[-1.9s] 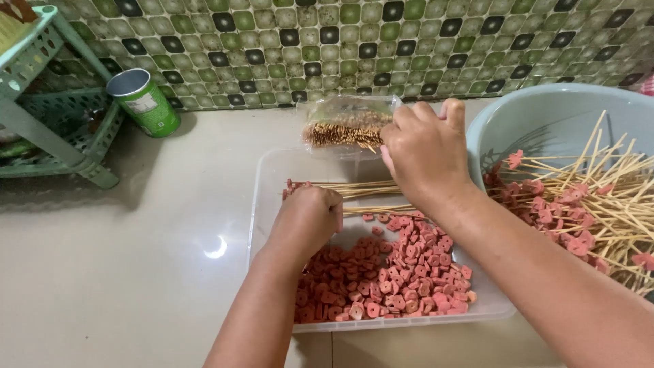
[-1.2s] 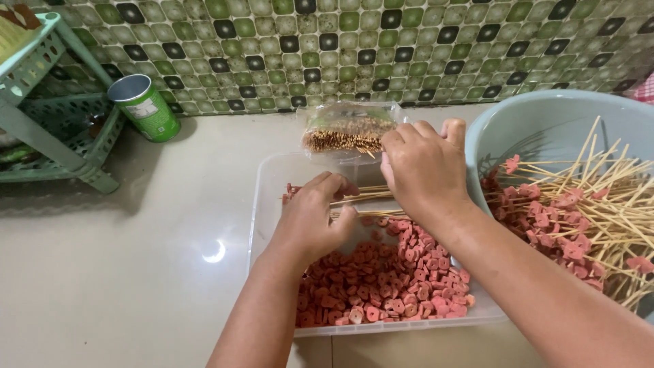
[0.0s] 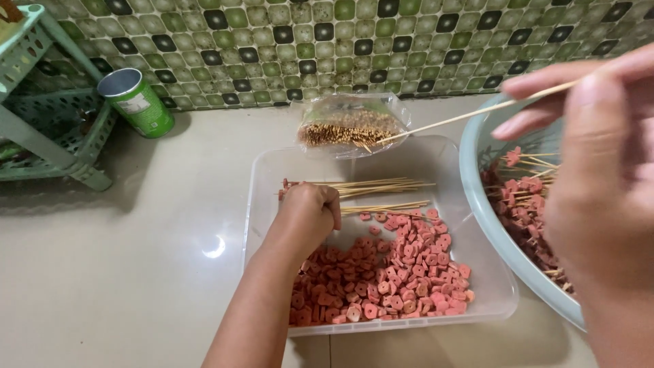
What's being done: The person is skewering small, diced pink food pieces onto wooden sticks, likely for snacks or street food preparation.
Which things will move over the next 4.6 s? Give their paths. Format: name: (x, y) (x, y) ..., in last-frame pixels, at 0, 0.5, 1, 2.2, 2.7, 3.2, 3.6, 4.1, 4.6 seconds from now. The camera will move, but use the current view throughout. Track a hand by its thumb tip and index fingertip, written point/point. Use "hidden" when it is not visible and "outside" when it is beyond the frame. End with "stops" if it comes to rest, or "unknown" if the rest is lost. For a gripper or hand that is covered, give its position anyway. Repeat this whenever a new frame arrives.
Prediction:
thin wooden skewer: (480, 111) (540, 165) (453, 245) (392, 219) (385, 224) (378, 222) (384, 223) stops
left hand: (311, 221)/(337, 234) (312, 219)/(339, 232) (341, 234)/(357, 237) (358, 249)/(381, 238) (321, 187)/(323, 178) (339, 199)/(338, 188) (334, 195)/(332, 183) (338, 197)/(330, 183) (341, 190)/(332, 180)
right hand: (605, 71)/(576, 93) outside/(612, 97) (445, 190)/(436, 177) (412, 244)/(399, 232) (414, 254)/(387, 216) (422, 255)/(382, 217) (428, 256)/(385, 215) (418, 256)/(383, 217) (422, 254)/(386, 216)

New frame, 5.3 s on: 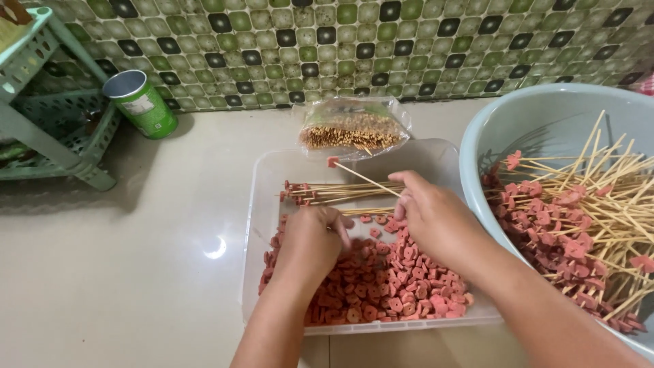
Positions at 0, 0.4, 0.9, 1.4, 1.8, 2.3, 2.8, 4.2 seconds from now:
thin wooden skewer: (382, 187) (372, 172) (366, 189) (359, 189) hidden hidden hidden hidden
small pink food slice: (332, 162) (319, 150) (316, 156) stops
left hand: (330, 238)/(353, 241) (349, 238)/(362, 255) (351, 244)/(366, 258) (348, 242)/(364, 259) (349, 239)/(370, 208) (345, 240)/(364, 261) (352, 246)/(368, 271) (362, 249)/(361, 245)
right hand: (409, 204)/(387, 186) (385, 184)/(368, 181) (374, 191)/(362, 194) (384, 195)/(383, 194) (380, 192)/(375, 196) (390, 152)/(377, 146) (377, 132)/(370, 130) (353, 159)/(318, 135)

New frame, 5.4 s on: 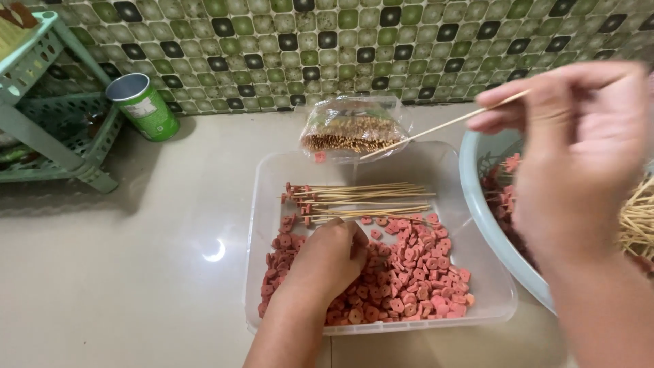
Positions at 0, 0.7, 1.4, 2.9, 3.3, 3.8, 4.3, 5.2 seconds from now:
thin wooden skewer: (460, 119) (395, 240) (402, 216) (379, 237) stops
left hand: (357, 251)/(363, 250) (354, 259)/(361, 259) (352, 258)/(365, 258) (329, 193)/(330, 182) (315, 189)/(311, 179) (321, 189)/(313, 181) (311, 185)/(310, 176) (379, 242)/(378, 234)
right hand: (546, 69)/(547, 83) (395, 265)/(395, 271) (409, 257)/(410, 264) (403, 266)/(390, 246) (404, 264)/(388, 244) (407, 265)/(389, 245) (407, 268)/(389, 247) (404, 262)/(394, 247)

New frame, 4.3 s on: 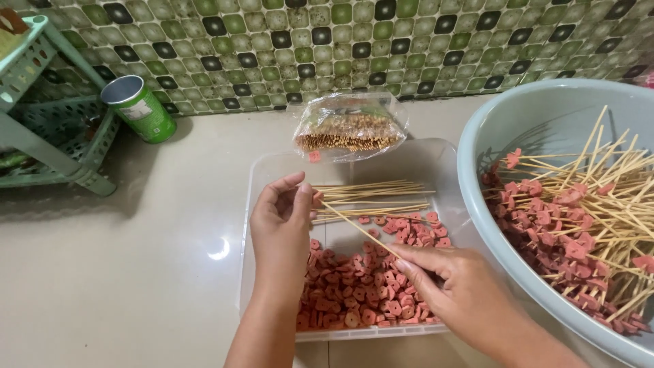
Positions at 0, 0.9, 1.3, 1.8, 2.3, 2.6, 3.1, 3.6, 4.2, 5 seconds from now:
thin wooden skewer: (378, 242) (378, 241) (354, 187) hidden hidden hidden hidden hidden hidden hidden
left hand: (306, 187)/(306, 177) (376, 244)/(375, 235) (308, 209)/(321, 219) (336, 217)/(332, 214) (318, 218)/(339, 202) (301, 216)/(323, 187) (350, 187)/(333, 185) (315, 168)/(327, 139) (314, 149)/(325, 128) (316, 128)/(318, 136)
right hand: (405, 269)/(387, 248) (402, 264)/(392, 247) (410, 254)/(396, 223) (406, 254)/(392, 231) (405, 253)/(392, 234) (406, 254)/(392, 236) (404, 254)/(389, 242) (403, 256)/(389, 245) (379, 346)/(378, 325) (373, 342)/(380, 328)

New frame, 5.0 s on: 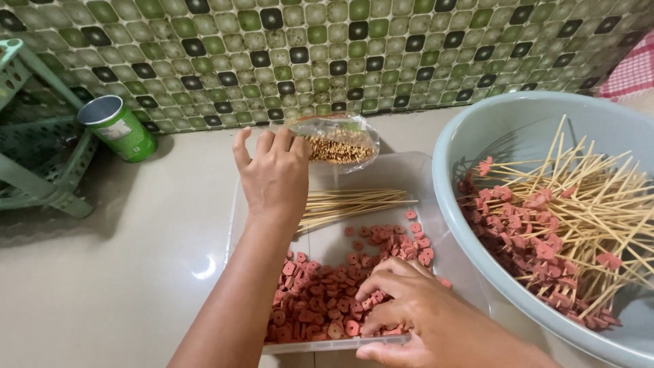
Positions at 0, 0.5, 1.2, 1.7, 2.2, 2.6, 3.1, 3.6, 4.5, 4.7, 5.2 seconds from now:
thin wooden skewer: hidden hidden (338, 206) (299, 250) (360, 242) stops
left hand: (298, 144)/(300, 152) (310, 135)/(307, 145) (351, 252)/(360, 252) (246, 250)/(250, 243) (350, 265)/(349, 250) (359, 301)/(357, 274) (335, 285)/(351, 283) (339, 284)/(362, 290) (288, 223)/(284, 213) (290, 221)/(281, 212) (285, 217)/(287, 209)
right hand: (359, 356)/(367, 341) (360, 356)/(363, 327) (385, 281)/(376, 231) (388, 278)/(372, 230) (408, 269)/(385, 248) (406, 271)/(379, 254) (405, 270)/(381, 254) (407, 270)/(381, 253) (407, 277)/(374, 245) stops

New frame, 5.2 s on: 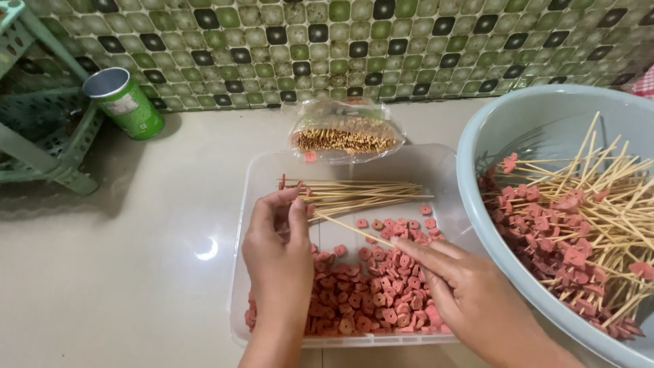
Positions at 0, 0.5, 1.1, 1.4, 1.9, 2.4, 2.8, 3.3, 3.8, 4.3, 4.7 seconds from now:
thin wooden skewer: (373, 237) (372, 240) (374, 247) (351, 200) hidden hidden hidden hidden hidden hidden hidden
left hand: (299, 205)/(301, 196) (305, 210)/(299, 200) (368, 243)/(370, 244) (280, 213)/(306, 211) (295, 199)/(309, 199) (318, 153)/(324, 147) (314, 155)/(321, 148) (309, 168)/(320, 148) (315, 144)/(320, 148) (310, 164)/(321, 148) (310, 162)/(318, 146)
right hand: (426, 273)/(391, 236) (423, 272)/(391, 238) (423, 274)/(389, 240) (418, 266)/(396, 231) (417, 266)/(398, 241) (415, 267)/(398, 244) (416, 266)/(397, 245) (416, 267)/(397, 246) (416, 268)/(398, 248) stops

